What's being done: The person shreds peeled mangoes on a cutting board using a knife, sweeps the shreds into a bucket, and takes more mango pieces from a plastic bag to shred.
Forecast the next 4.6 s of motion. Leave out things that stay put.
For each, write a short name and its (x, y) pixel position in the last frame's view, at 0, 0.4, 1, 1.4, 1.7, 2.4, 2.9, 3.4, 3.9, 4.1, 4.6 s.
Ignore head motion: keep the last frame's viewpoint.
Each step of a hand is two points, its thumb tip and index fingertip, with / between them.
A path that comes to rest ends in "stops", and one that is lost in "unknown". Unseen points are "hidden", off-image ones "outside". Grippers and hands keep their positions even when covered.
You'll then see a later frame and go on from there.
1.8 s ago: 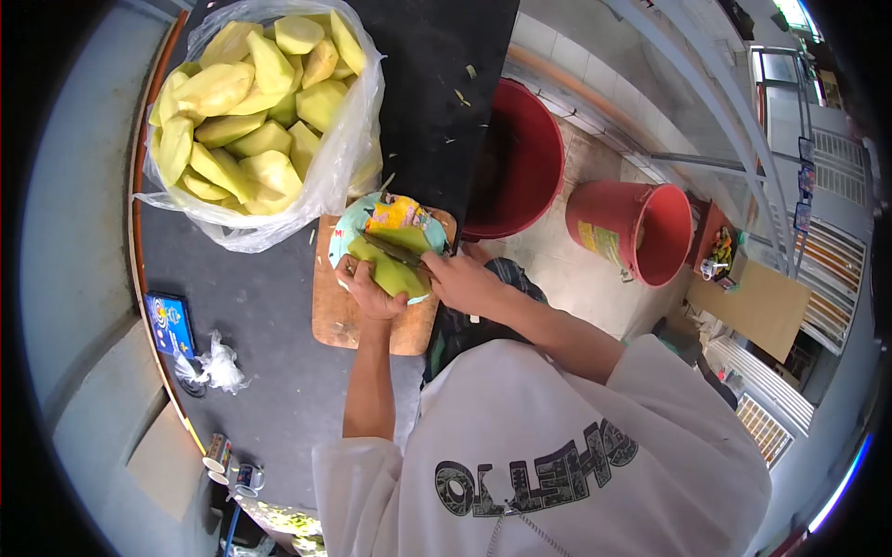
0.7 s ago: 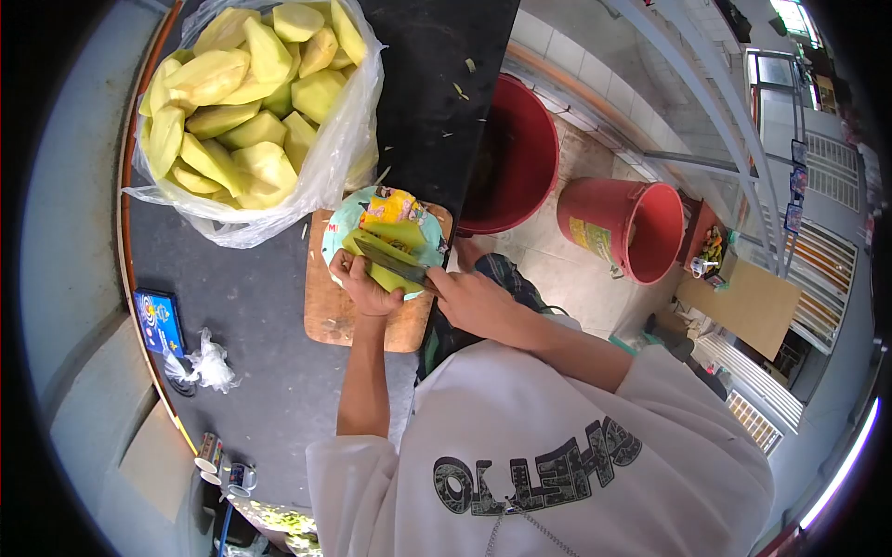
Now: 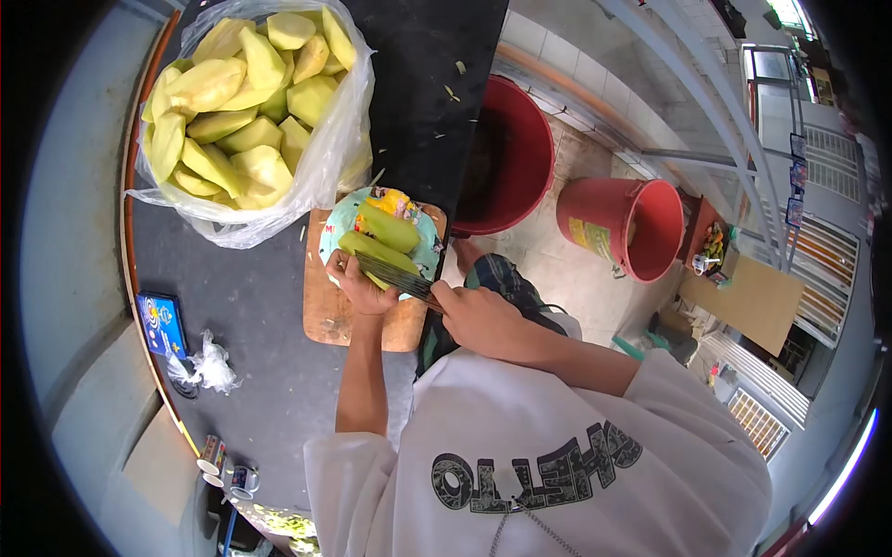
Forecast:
knife with wooden handle: (410, 284) (410, 281) (400, 264) (403, 269) (406, 285) (401, 269) (402, 284) (407, 290) (400, 274) (401, 265) (393, 274)
right hand: (450, 315)/(447, 294) (447, 311)/(441, 287) (434, 285)/(430, 266) (442, 297)/(434, 273) (446, 318)/(445, 296) (432, 292)/(428, 268) (443, 312)/(440, 289) (445, 324)/(447, 302) (433, 298)/(433, 279) (430, 285)/(430, 268) (429, 297)/(428, 281)

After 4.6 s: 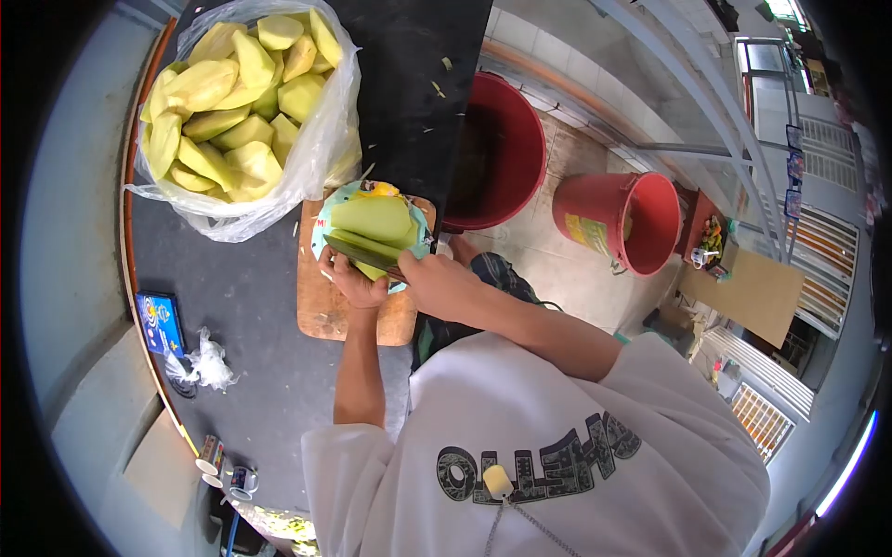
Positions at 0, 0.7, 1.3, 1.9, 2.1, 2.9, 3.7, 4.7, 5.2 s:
knife with wooden handle: (382, 265) (413, 267) (397, 282) (393, 273) (384, 263) (380, 259) (396, 263) (408, 279) (404, 286)
right hand: (417, 287)/(417, 271) (452, 293)/(454, 276) (438, 313)/(443, 295) (426, 299)/(428, 279) (417, 287)/(418, 270) (399, 280)/(403, 270) (428, 286)/(424, 268) (445, 313)/(449, 292) (440, 317)/(444, 298)

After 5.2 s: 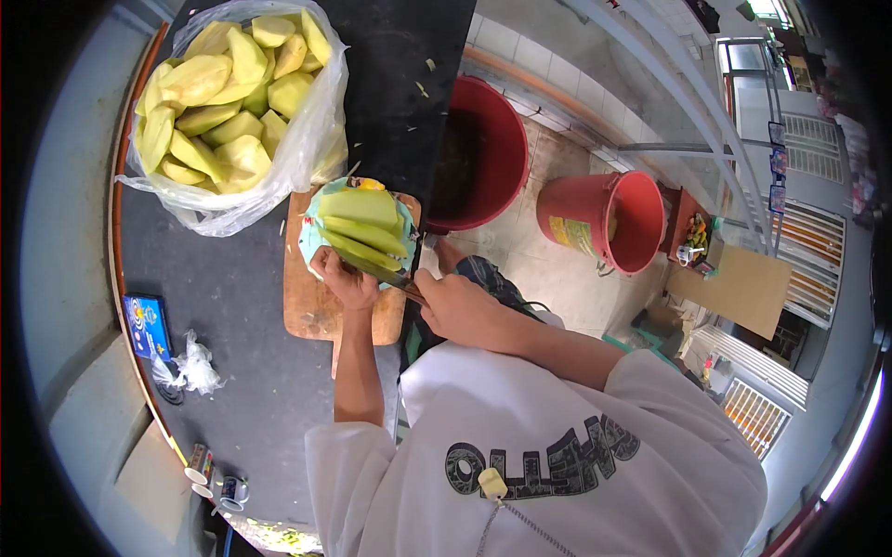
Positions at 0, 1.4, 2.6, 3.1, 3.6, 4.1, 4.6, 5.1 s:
knife with wooden handle: (390, 277) (379, 255) (375, 253) (382, 255) (383, 263) (380, 268) (386, 261) (389, 262)
left hand: (375, 266)/(334, 243) (390, 265)/(348, 242) (376, 253)/(338, 238) (382, 256)/(340, 236) (380, 276)/(344, 249) (391, 279)/(342, 255) stops
right hand: (427, 308)/(431, 288) (399, 281)/(400, 261) (402, 274)/(401, 258) (406, 282)/(407, 264) (408, 285)/(408, 267) (408, 293)/(408, 274) (408, 280)/(409, 261) (415, 281)/(416, 264)

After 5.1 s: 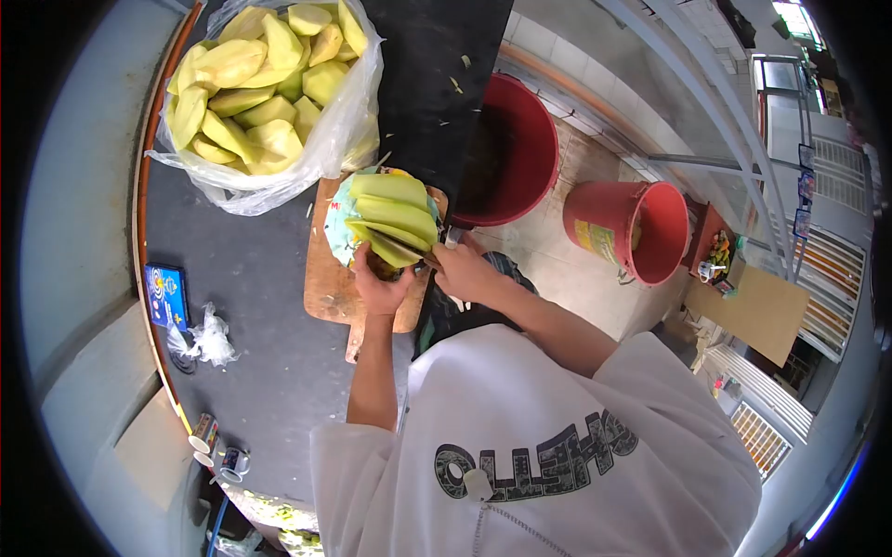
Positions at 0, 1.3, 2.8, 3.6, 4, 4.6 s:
knife with wooden handle: (413, 252) (381, 244) (411, 226) (455, 184) (447, 180) (472, 169)
peeled green mango piece: (390, 231) (388, 224) (390, 229) (398, 227) (397, 222) (399, 211)
left hand: (410, 264)/(366, 240) (415, 262)/(368, 240) (408, 256)/(365, 234) (390, 268)/(369, 244) (408, 255)/(383, 225) (439, 234)/(395, 183)
right hand: (436, 274)/(438, 257) (412, 265)/(415, 253) (430, 249)/(436, 236) (448, 234)/(465, 210) (435, 228)/(452, 211) (458, 217)/(471, 209)

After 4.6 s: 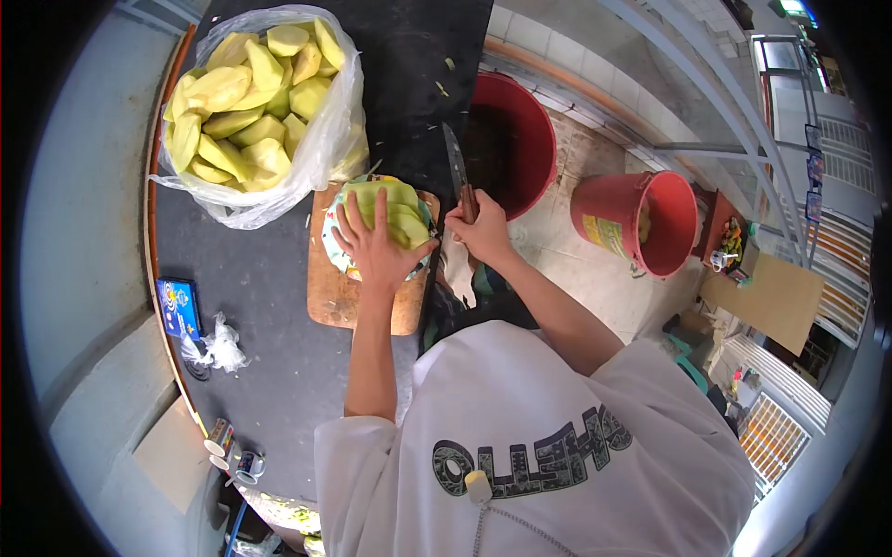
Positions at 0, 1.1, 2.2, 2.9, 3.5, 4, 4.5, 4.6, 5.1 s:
knife with wooden handle: (459, 171) (450, 187) (415, 229) (399, 252) (405, 267) (405, 267) (406, 272) (393, 264) (384, 273)
peeled green mango piece: (387, 217) (385, 217) (381, 251) stops
left hand: (428, 237)/(381, 190) (425, 234)/(398, 193) (388, 273)/(357, 245) (373, 285)/(362, 268) stops
right hand: (447, 219)/(460, 210) (448, 234)/(457, 225) (434, 256)/(446, 246) (426, 268)/(439, 284) (424, 286)/(434, 288) (421, 285)/(431, 288) (421, 290)/(430, 291) (410, 281)/(420, 282) (402, 291)/(418, 284)

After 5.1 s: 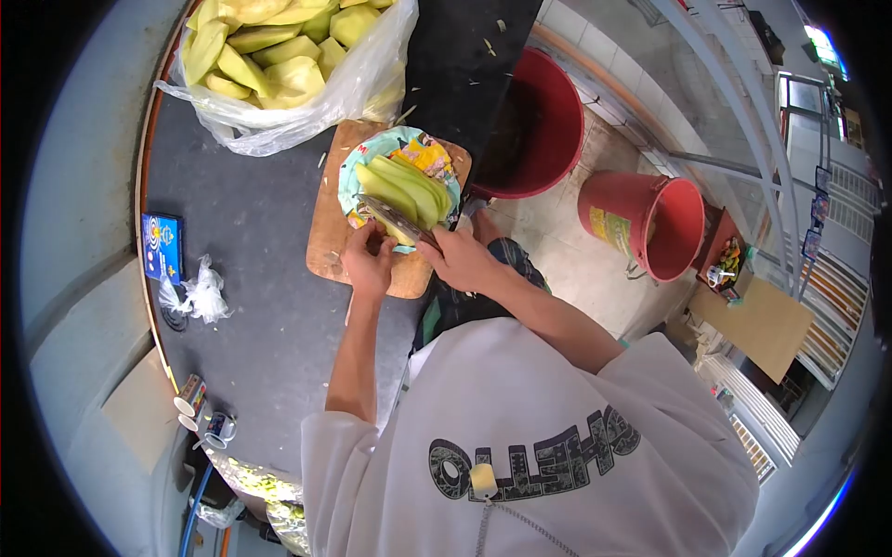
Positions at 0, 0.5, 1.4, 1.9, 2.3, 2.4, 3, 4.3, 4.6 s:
knife with wooden handle: (403, 226) (393, 235) (434, 188) (469, 173) (452, 199) (447, 197) (448, 197) (402, 213) (392, 212)
left hand: (390, 241)/(379, 225) (393, 243)/(379, 227) (411, 240)/(377, 216) (435, 238)/(405, 184) (402, 225)/(386, 202) (397, 223)/(388, 204) (398, 223)/(388, 203) (402, 226)/(376, 205) (394, 227)/(370, 205)
right hand: (422, 247)/(437, 243) (407, 259)/(426, 250) (446, 224)/(459, 226) (481, 207)/(488, 208) (471, 212)/(466, 229) (469, 210)/(464, 227) (468, 210)/(463, 227) (408, 234)/(432, 232) (398, 234)/(422, 230)

